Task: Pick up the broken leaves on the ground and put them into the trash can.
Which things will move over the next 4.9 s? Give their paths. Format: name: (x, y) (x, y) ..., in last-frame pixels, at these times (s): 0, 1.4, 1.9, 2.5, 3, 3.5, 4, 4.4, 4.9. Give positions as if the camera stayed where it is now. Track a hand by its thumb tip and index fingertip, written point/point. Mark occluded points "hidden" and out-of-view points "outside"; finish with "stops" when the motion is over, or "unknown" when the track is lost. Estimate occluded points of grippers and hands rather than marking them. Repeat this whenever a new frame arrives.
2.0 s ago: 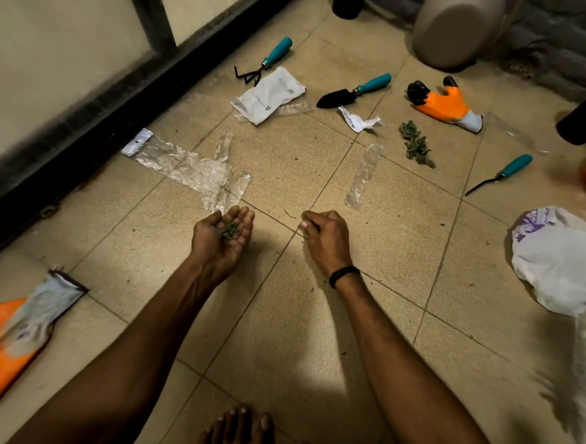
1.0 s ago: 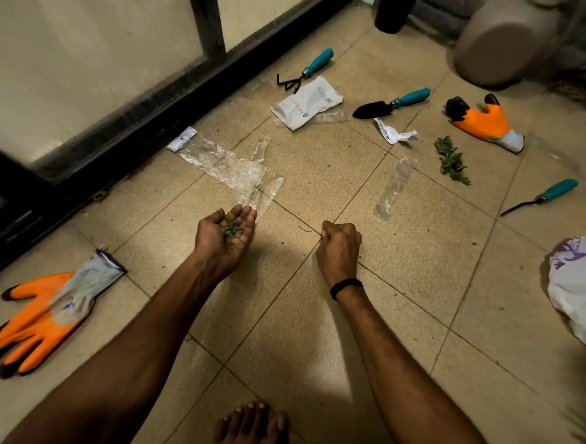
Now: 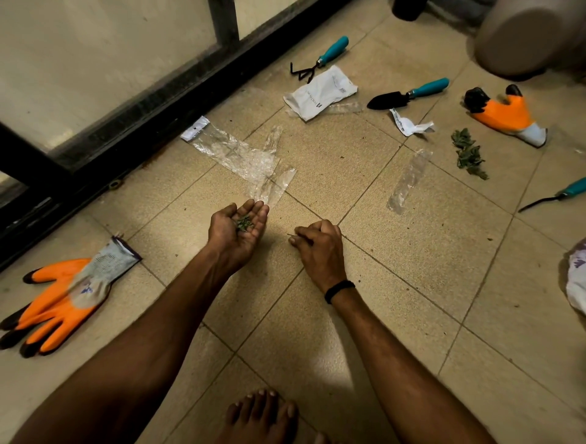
handful of small leaf bits: (244, 223) (197, 205) (130, 235) (150, 246) (223, 253) (203, 210) (209, 209) (272, 204) (378, 183)
left hand: (238, 206)/(256, 202) (193, 190)/(208, 184) (117, 216)/(132, 205) (136, 226)/(155, 217) (221, 234)/(239, 232) (212, 196)/(203, 195) (222, 195)/(214, 195) (286, 191)/(280, 190) (387, 173)/(389, 174)
right hand: (292, 238)/(295, 231) (266, 218)/(266, 218) (199, 338)/(199, 319) (237, 258)/(236, 266) (231, 239)/(231, 236) (321, 222)/(317, 220) (316, 245)/(311, 246) (353, 234)/(348, 232) (481, 242)/(487, 240)

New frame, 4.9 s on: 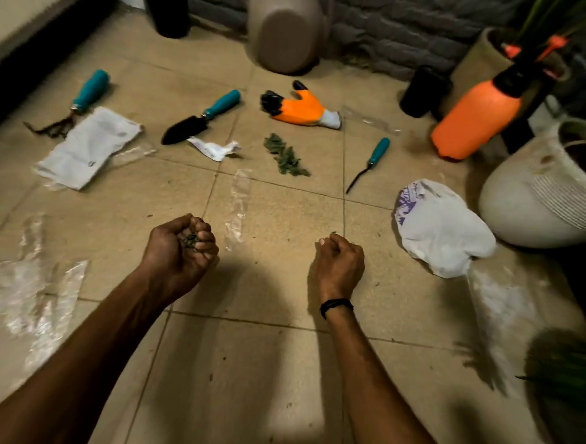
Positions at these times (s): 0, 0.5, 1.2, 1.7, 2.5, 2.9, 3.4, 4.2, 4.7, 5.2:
handful of small leaf bits: (190, 240) (276, 223) (305, 229) (306, 229) (319, 252) (320, 270) (360, 310) (354, 373) (321, 343) (249, 312)
left hand: (197, 221)/(194, 226) (282, 207)/(289, 211) (304, 211)/(318, 212) (306, 212)/(320, 213) (319, 236)/(335, 236) (320, 254)/(340, 256) (358, 289)/(378, 292) (354, 352)/(377, 359) (318, 320)/(339, 323) (247, 291)/(265, 288)
right hand: (325, 243)/(330, 237) (337, 230)/(334, 229) (356, 224)/(353, 218) (383, 245)/(391, 248) (385, 291)/(382, 282) (392, 290)/(382, 286) (378, 299)/(374, 300) (402, 439)/(402, 430) (422, 389)/(412, 393) (312, 406)/(309, 406)

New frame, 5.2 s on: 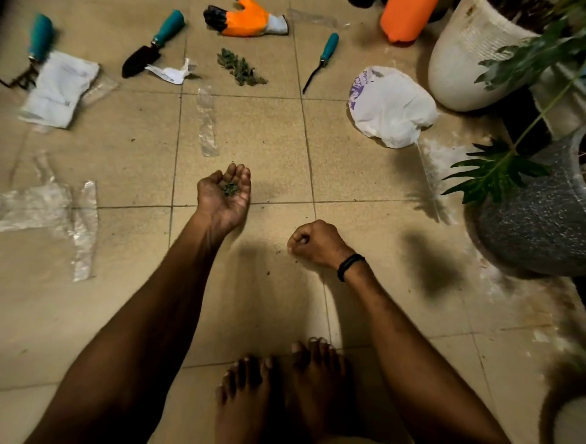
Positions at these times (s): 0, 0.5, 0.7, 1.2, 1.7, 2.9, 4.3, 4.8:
handful of small leaf bits: (230, 189) (201, 195) (185, 194) (142, 201) (145, 201) (200, 195) (210, 184) (212, 127)
left hand: (225, 175)/(237, 166) (194, 183)/(205, 172) (175, 182)/(187, 170) (134, 188)/(143, 177) (136, 190)/(147, 178) (189, 181)/(204, 174) (202, 168)/(216, 162) (205, 114)/(213, 106)
right hand: (293, 248)/(291, 249) (269, 272)/(266, 272) (267, 253)/(264, 259) (234, 232)/(232, 242) (215, 245)/(218, 232) (221, 178)/(216, 173) (219, 167)/(210, 162) (251, 98)/(249, 96)

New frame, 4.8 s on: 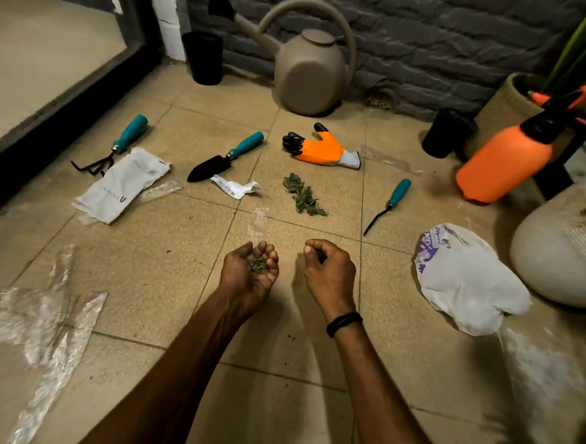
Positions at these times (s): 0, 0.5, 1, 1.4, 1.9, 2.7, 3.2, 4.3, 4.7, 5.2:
pile of green leaves: (303, 195) (303, 195) (303, 190) (304, 195) (291, 162) (264, 156) (264, 151) hidden hidden hidden
left hand: (255, 248)/(265, 246) (267, 186)/(264, 190) (290, 162)/(282, 174) (314, 169)/(287, 186) (296, 169)/(290, 174) (260, 142)/(262, 149) (258, 146)/(259, 151) unknown
right hand: (310, 247)/(309, 241) (327, 198)/(340, 199) (293, 206)/(314, 188) (314, 204)/(312, 202) (324, 192)/(323, 200) (286, 192)/(282, 190) (324, 180)/(325, 178) unknown

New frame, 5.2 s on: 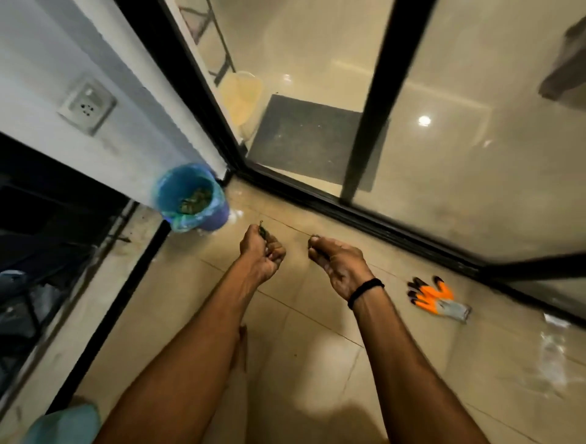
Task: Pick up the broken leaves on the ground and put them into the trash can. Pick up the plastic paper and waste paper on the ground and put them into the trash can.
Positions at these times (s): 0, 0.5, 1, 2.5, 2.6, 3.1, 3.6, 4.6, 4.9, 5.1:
pile of green leaves: (264, 233) (165, 196) (169, 182) hidden hidden hidden hidden hidden hidden hidden
clear plastic sleeve: (559, 396) (559, 396) (559, 396) (559, 396) (559, 396) (559, 396) (519, 396) outside outside outside
left hand: (266, 229)/(266, 236) (164, 193)/(171, 194) (155, 185)/(164, 186) outside/(570, 383) outside/(584, 394) (580, 370)/(559, 357) (557, 364)/(546, 347) outside outside outside
right hand: (313, 243)/(313, 241) (184, 191)/(189, 190) (178, 179)/(179, 182) outside outside (563, 406)/(555, 420) (530, 404)/(522, 402) outside outside outside

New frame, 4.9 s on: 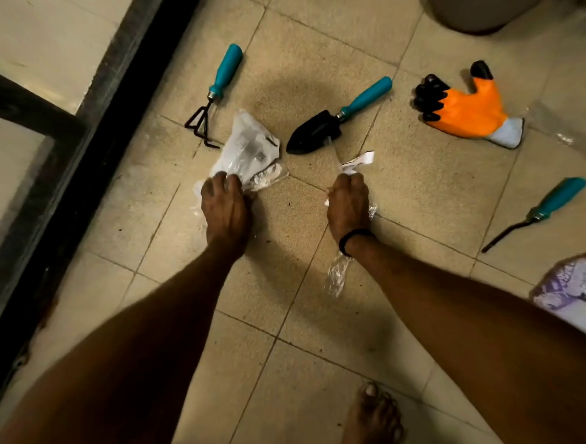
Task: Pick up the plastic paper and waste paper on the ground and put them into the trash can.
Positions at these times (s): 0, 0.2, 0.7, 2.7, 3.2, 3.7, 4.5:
clear plastic sleeve: (336, 160) (357, 193) (360, 229) hidden hidden hidden hidden
white mailer packet: (243, 154) (240, 177) (311, 223) hidden hidden hidden hidden
small clear plastic wrapper: (267, 177) (269, 197) (299, 199) hidden hidden hidden hidden
crumpled white paper scrap: (357, 163) (355, 209) (384, 180) hidden hidden hidden hidden
long clear plastic sleeve: (342, 265) (342, 265) (356, 251) hidden hidden hidden hidden
white plastic bag with purple print: (561, 287) (561, 287) (561, 287) hidden hidden outside hidden
left hand: (251, 198)/(236, 185) (250, 223)/(246, 207) (292, 227)/(284, 226) unknown
right hand: (332, 194)/(338, 187) (359, 230)/(372, 209) (354, 261)/(362, 252) unknown

